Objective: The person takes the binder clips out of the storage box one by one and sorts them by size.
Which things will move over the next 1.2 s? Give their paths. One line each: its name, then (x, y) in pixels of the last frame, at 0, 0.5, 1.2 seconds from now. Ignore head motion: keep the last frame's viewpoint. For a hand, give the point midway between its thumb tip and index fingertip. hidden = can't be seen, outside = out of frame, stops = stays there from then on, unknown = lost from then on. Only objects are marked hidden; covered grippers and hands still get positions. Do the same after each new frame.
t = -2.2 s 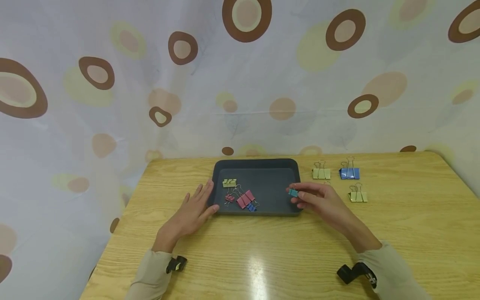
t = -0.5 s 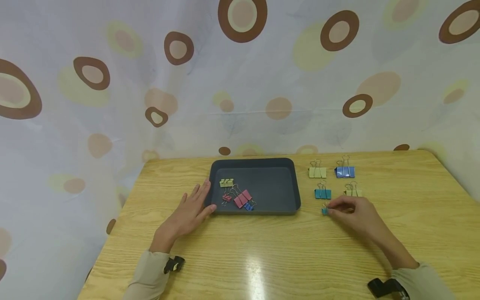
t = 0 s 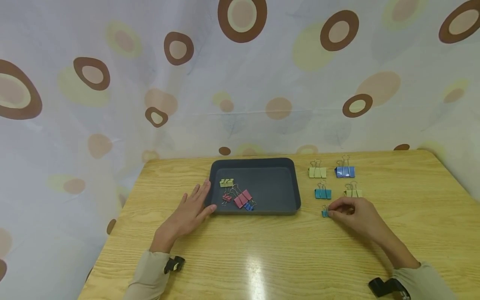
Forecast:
right hand: (330, 209) (329, 201) (288, 193)

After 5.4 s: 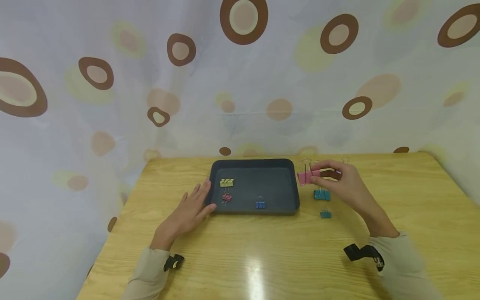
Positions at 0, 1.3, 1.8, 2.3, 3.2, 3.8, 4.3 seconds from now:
large pink binder clip: (308, 178) (368, 163) (371, 170) stops
right hand: (314, 173) (373, 161) (375, 168) (374, 170) (381, 171) (376, 163) (355, 161)

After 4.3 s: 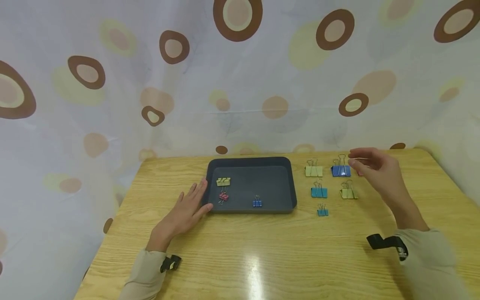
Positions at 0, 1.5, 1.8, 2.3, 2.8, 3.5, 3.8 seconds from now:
small blue binder clip: (257, 203) (257, 203) (257, 203) (256, 205) (256, 201) (269, 198) (281, 199)
right hand: (352, 158) (263, 184) (260, 194) (260, 201) (261, 198) (274, 196) (287, 197)

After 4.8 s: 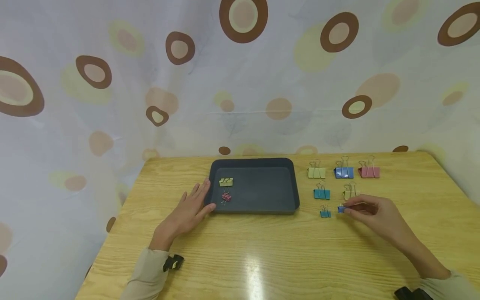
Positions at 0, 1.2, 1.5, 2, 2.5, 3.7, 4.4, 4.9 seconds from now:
small blue binder clip: (341, 209) (359, 217) stops
right hand: (346, 206) (363, 209) (360, 198) (329, 192) (294, 188) (240, 181) (232, 183) (234, 179)

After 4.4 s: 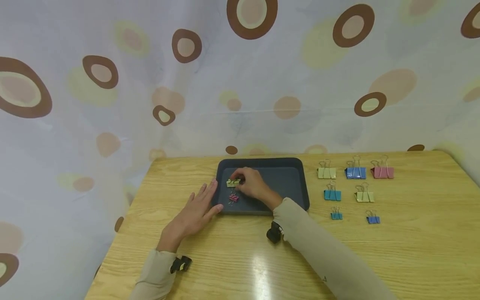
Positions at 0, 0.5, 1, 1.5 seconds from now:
medium yellow binder clip: (233, 182) (235, 180) (243, 177) (255, 178)
right hand: (240, 183) (242, 179) (251, 174) (262, 175)

